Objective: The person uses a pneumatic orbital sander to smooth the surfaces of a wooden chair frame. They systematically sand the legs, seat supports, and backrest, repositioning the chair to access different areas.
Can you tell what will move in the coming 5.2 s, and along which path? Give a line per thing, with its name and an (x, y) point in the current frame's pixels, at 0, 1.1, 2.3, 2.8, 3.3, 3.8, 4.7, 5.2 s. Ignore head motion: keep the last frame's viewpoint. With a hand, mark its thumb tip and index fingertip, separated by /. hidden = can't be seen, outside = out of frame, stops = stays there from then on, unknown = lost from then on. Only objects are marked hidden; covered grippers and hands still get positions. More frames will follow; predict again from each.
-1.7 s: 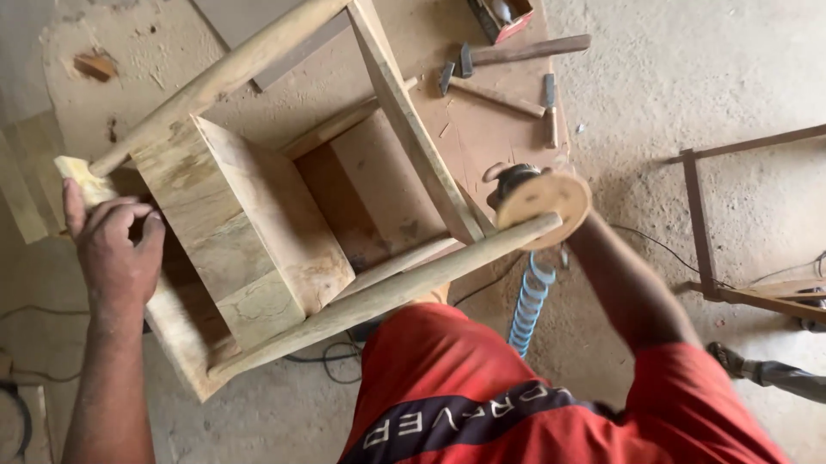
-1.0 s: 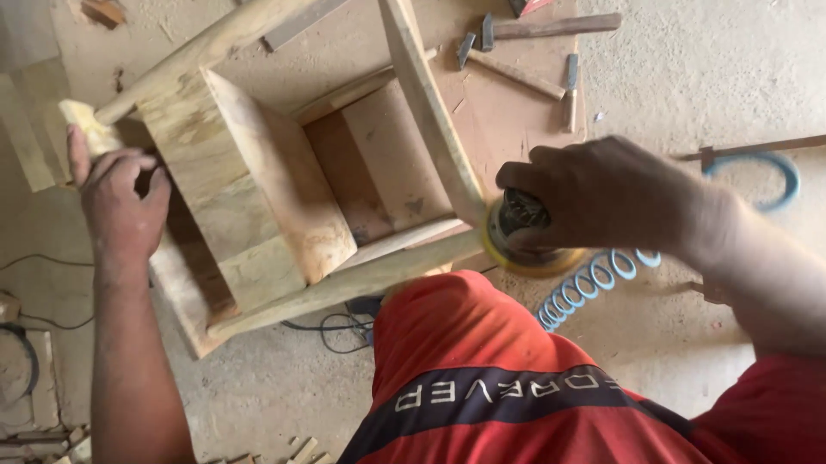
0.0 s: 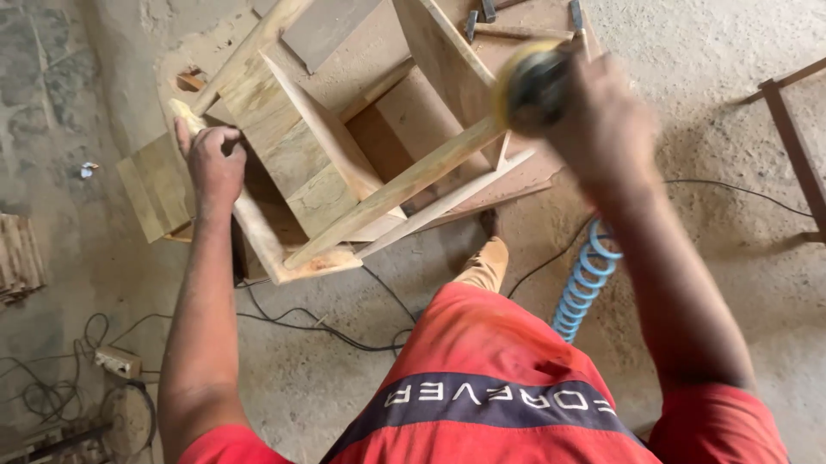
wooden chair frame: (348, 129) (363, 118) (380, 145) (349, 144) (327, 144) (392, 122) (373, 103) (361, 100)
pneumatic orbital sander with yellow pad: (538, 88) (503, 138) (379, 233) (372, 193) (430, 163) (348, 236) (239, 148) (210, 100)
left hand: (237, 144)/(236, 137) (240, 136)/(238, 130) (263, 190)/(244, 177) unknown
right hand: (527, 119)/(568, 63) (477, 156)/(527, 130) (384, 266)/(382, 227) (379, 230)/(364, 194) (428, 196)/(439, 149) (362, 266)/(351, 216) (237, 162)/(234, 120) (208, 104)/(193, 62)

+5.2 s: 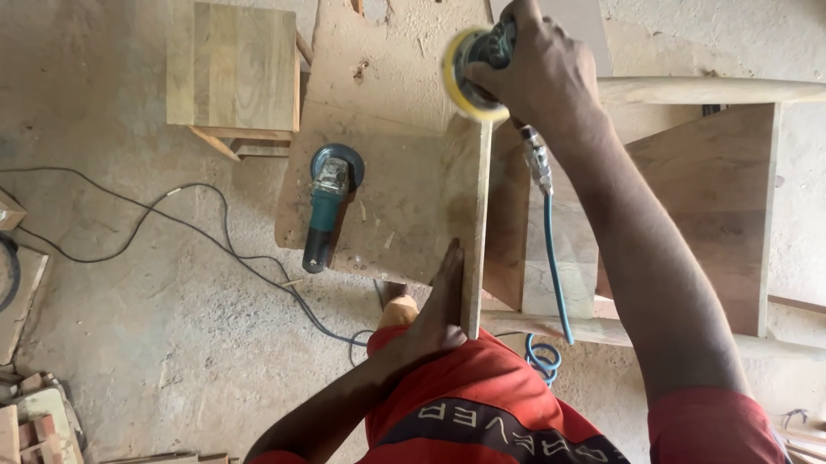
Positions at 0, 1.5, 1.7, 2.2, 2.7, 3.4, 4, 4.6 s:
pneumatic orbital sander with yellow pad: (481, 71) (490, 117) (492, 161) (492, 179) (490, 204) (463, 286) (465, 273) (488, 280)
left hand: (471, 321)/(454, 252) (485, 320)/(464, 252) (488, 320)/(461, 253) (479, 303)/(467, 255) (477, 296)/(468, 244) (484, 291)/(485, 270) (481, 293)/(491, 276) (487, 293)/(486, 277)
right hand: (475, 72)/(510, 23) (478, 135)/(515, 81) (487, 174)/(526, 125) (490, 193)/(520, 143) (473, 226)/(515, 182) (454, 300)/(487, 254) (452, 299)/(488, 250) (482, 303)/(514, 255)

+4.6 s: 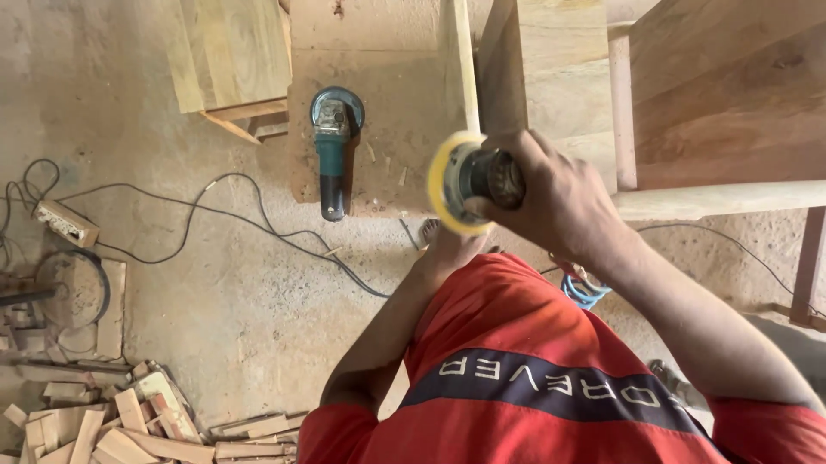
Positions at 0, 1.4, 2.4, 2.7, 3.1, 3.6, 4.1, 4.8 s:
wooden chair frame: (619, 97) (617, 100) (639, 105) (638, 106) (636, 106) (639, 114) (631, 99) (638, 90)
pneumatic orbital sander with yellow pad: (475, 182) (459, 128) (485, 53) (471, 17) (457, 11) (472, 19) (475, 59) (467, 64)
left hand: (496, 210)/(492, 193) (493, 222)/(471, 183) (494, 244)/(455, 181) (487, 245)/(454, 181) (487, 255)/(460, 181) (486, 252)/(459, 179) (485, 253)/(458, 174) (483, 240)/(462, 174)
right hand: (474, 207)/(497, 148) (450, 151)/(491, 99) (473, 49)/(506, 6) (460, 9)/outside (454, 2)/outside (473, 17)/outside (477, 56)/(502, 11) (465, 67)/(489, 16)

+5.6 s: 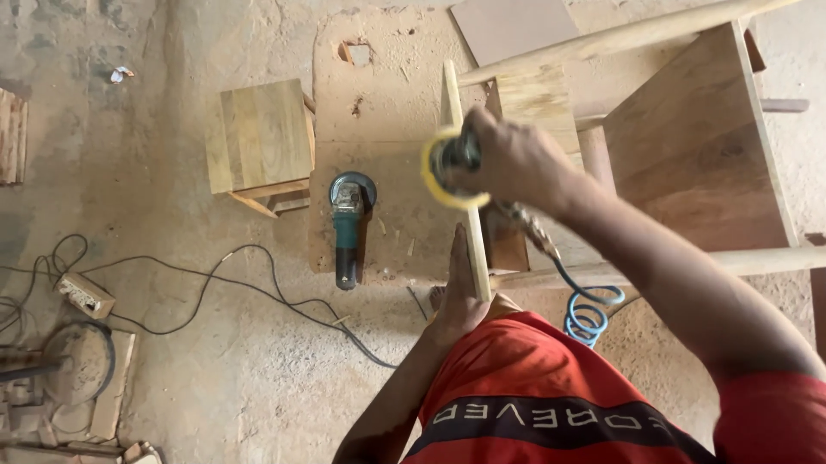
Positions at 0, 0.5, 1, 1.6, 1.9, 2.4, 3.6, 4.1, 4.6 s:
wooden chair frame: (600, 155) (598, 156) (597, 160) (590, 163) (584, 164) (593, 169) (593, 181) (596, 173) (602, 161)
pneumatic orbital sander with yellow pad: (458, 164) (481, 142) (483, 206) (466, 163) (477, 222) (470, 192) (467, 231) (458, 184) (459, 154)
left hand: (490, 272)/(462, 236) (491, 270)/(467, 234) (498, 274)/(479, 239) (498, 269)/(464, 228) (487, 279)/(485, 265) (496, 270)/(473, 231) (489, 262)/(487, 243) (487, 268)/(471, 238) (495, 274)/(463, 233)
right hand: (452, 170)/(473, 134) (482, 139)/(503, 113) (487, 210)/(509, 179) (465, 169)/(491, 131) (471, 235)/(505, 194) (460, 205)/(493, 163) (462, 261)/(483, 211) (451, 195)/(479, 148) (450, 160)/(476, 116)

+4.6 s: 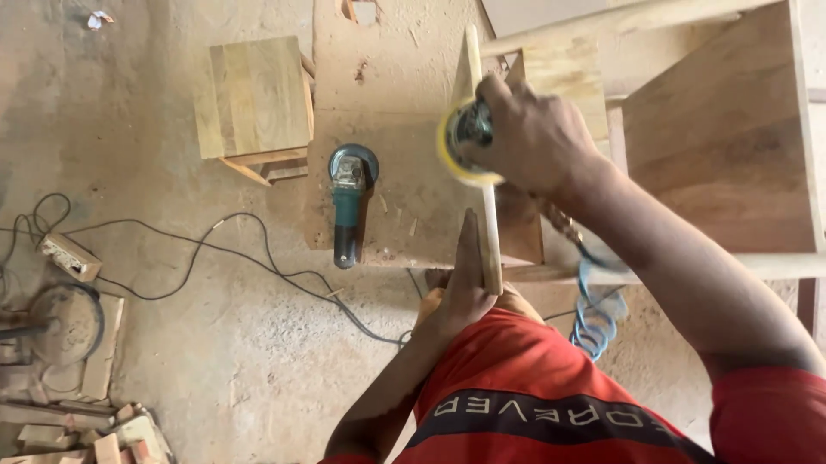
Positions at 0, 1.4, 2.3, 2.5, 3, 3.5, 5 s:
wooden chair frame: (626, 155) (632, 153) (618, 158) (615, 160) (612, 168) (615, 161) (631, 180)
pneumatic orbital sander with yellow pad: (471, 139) (470, 76) (506, 68) (504, 128) (495, 139) (472, 117) (579, 266)
left hand: (499, 267)/(469, 222) (451, 260)/(422, 206) (496, 306)/(466, 226) (492, 296)/(465, 228) (493, 273)/(463, 231) (495, 281)/(462, 231) (453, 275)/(457, 222)
right hand: (461, 145)/(493, 97) (472, 75)/(498, 32) (512, 34)/(516, 33) (507, 126)/(509, 120) (497, 134)/(513, 117) (475, 118)/(497, 80) (567, 296)/(602, 242)

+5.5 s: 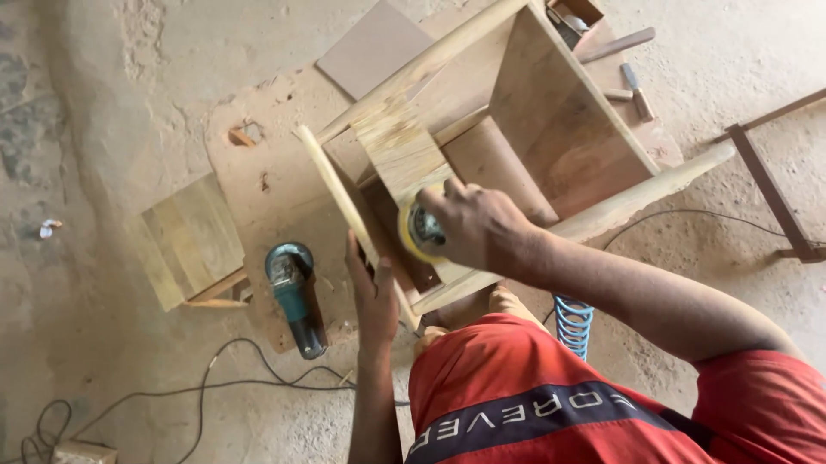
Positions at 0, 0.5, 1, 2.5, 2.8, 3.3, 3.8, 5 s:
wooden chair frame: (478, 161) (488, 163) (509, 149) (514, 125) (491, 143) (482, 143) (484, 132) (488, 135)
pneumatic orbital sander with yellow pad: (429, 229) (621, 164) (608, 123) (537, 48) (540, 43) (567, 83) (542, 47) (542, 54)
left hand: (383, 257)/(350, 233) (368, 260)/(331, 237) (370, 273)/(337, 254) (433, 117)/(407, 91) (434, 111)/(396, 75) (430, 115)/(396, 76) (430, 109)/(398, 72) (427, 111)/(399, 69)
right hand: (430, 250)/(428, 200) (631, 187)/(636, 137) (620, 143)/(609, 100) (541, 56)/(533, 19) (545, 49)/(537, 18) (578, 94)/(571, 60) (555, 54)/(544, 26) (547, 60)/(543, 30)

